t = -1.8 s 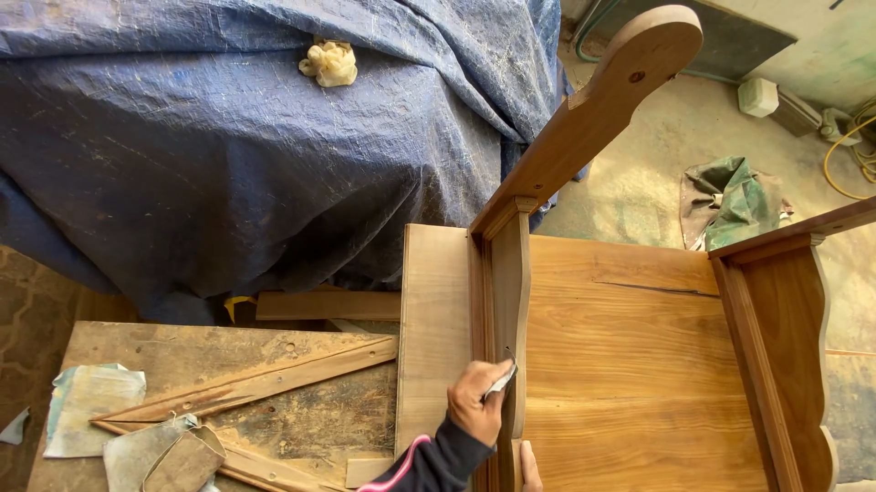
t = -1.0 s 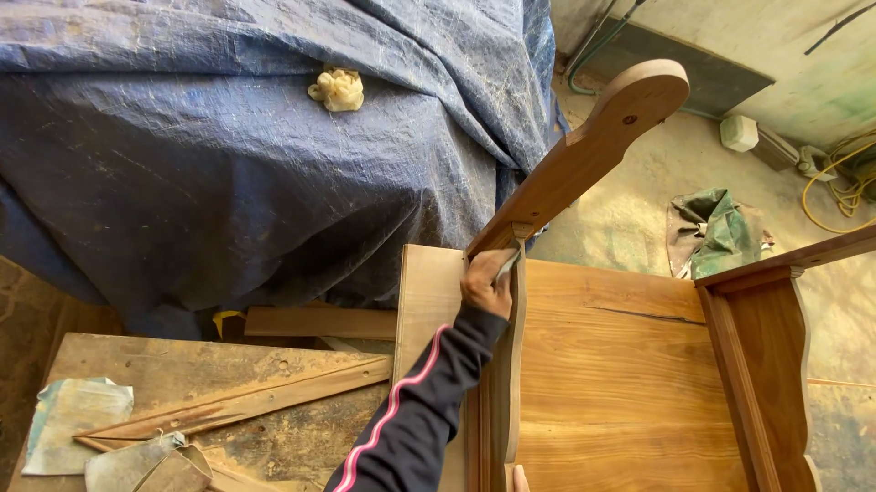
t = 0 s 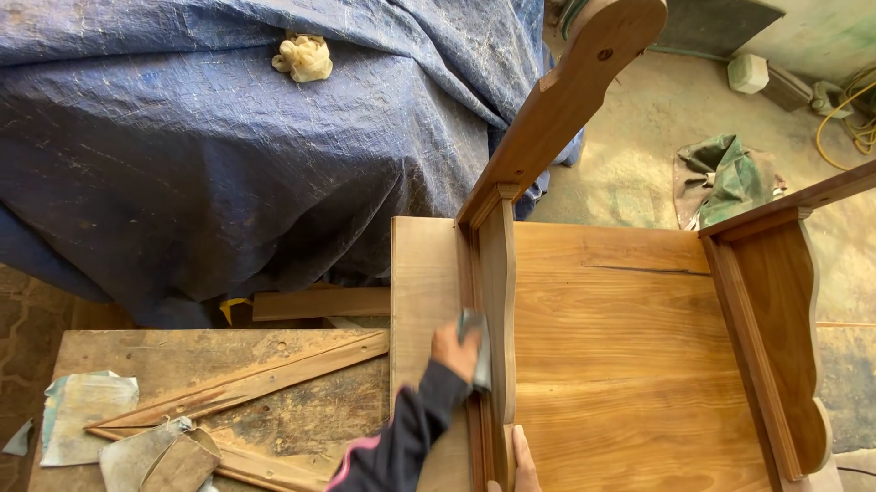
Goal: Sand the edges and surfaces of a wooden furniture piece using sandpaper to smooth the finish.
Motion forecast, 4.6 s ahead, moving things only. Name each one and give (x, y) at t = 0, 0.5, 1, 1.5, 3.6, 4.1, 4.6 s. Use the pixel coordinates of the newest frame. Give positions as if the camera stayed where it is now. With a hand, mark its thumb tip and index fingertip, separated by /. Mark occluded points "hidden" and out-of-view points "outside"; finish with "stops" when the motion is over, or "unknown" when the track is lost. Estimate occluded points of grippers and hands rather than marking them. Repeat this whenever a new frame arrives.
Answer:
folded grey-blue sandpaper: (476, 344) (476, 417) (475, 467) outside (478, 398) (473, 355) (484, 475)
left hand: (474, 331)/(477, 323) (477, 399)/(475, 392) (475, 444)/(475, 440) outside unknown
right hand: outside/(523, 453) outside/(520, 430) outside/(507, 452) outside/(517, 489) (497, 383)/(482, 381) (483, 361)/(469, 355) (521, 462)/(493, 460)

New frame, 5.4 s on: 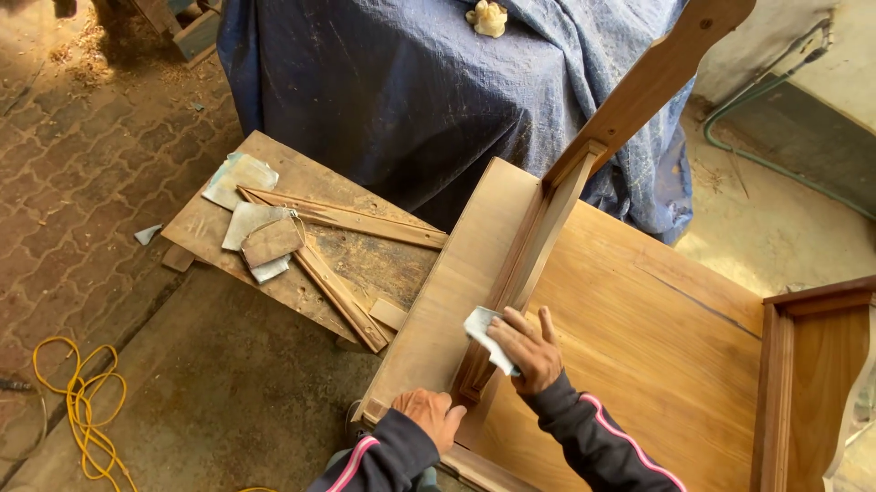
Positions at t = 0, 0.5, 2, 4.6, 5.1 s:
folded grey-blue sandpaper: (489, 338) (496, 331) (486, 363) (556, 228) (535, 254)
left hand: (464, 412)/(442, 416) (444, 414)/(434, 419) (455, 407)/(442, 420) unknown
right hand: (492, 359)/(487, 334) (503, 359)/(489, 334) (503, 368)/(493, 349) (567, 251)/(556, 234) (546, 272)/(539, 253)

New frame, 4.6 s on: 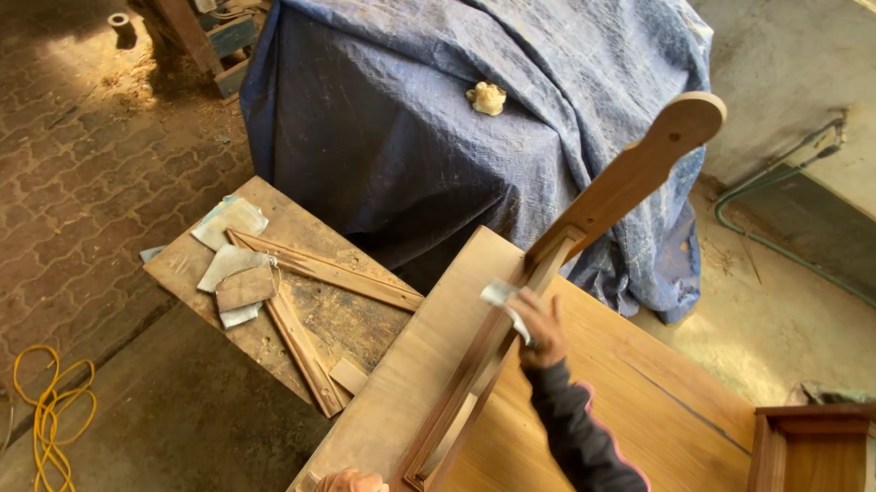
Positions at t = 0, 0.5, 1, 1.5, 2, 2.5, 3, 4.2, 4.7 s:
folded grey-blue sandpaper: (505, 305) (484, 331) (416, 405) (393, 435) (449, 408) (451, 383) (466, 346) (413, 448) (420, 441)
right hand: (517, 329)/(503, 312) (495, 350)/(486, 331) (423, 428)/(409, 400) (404, 467)/(412, 439) (455, 432)/(465, 416) (458, 438)/(470, 424) (453, 434)/(466, 421) (457, 426)/(461, 412) (453, 424)/(459, 409)

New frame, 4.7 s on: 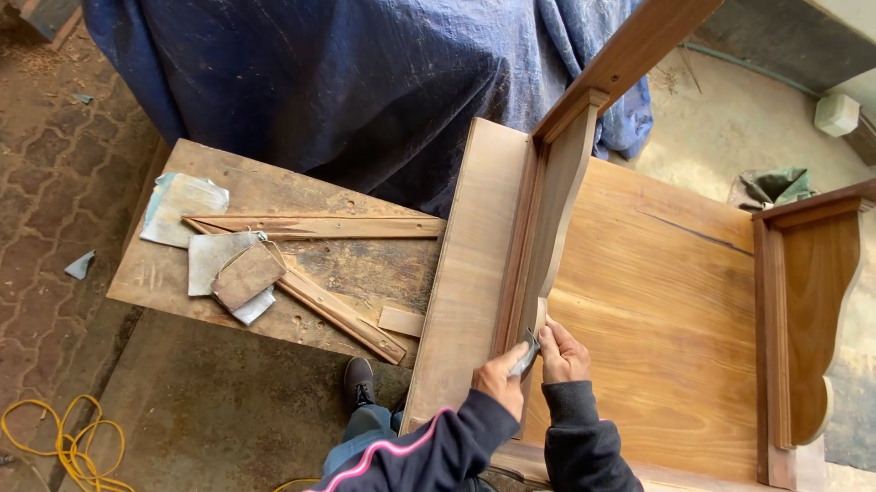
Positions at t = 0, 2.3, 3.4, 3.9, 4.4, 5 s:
folded grey-blue sandpaper: (524, 355) (564, 190) (584, 135) (565, 169) (552, 175) (521, 293)
left hand: (515, 365)/(526, 338) (552, 190)/(574, 166) (575, 133)/(596, 106) (556, 164)/(577, 138) (541, 191)/(557, 162) (512, 297)/(531, 269)

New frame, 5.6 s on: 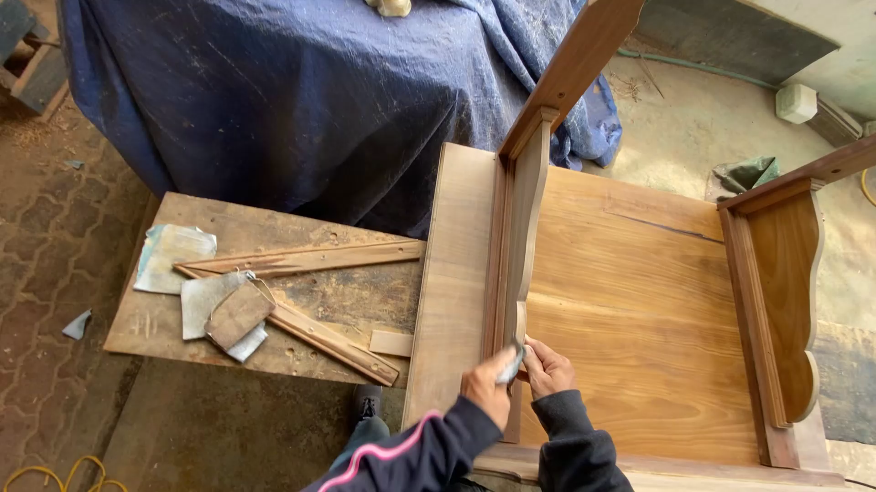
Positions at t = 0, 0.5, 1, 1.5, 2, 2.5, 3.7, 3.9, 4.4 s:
folded grey-blue sandpaper: (511, 365) (509, 331) (502, 289) (502, 299) (503, 301) (488, 373) (485, 373) (498, 409) (465, 367)
left hand: (501, 364)/(512, 336) (502, 339)/(510, 311) (499, 300)/(505, 282) (498, 312)/(504, 300) (499, 316)/(504, 302) (489, 369)/(493, 351) (486, 367)/(484, 354) (492, 391)/(493, 376) (466, 366)/(465, 347)

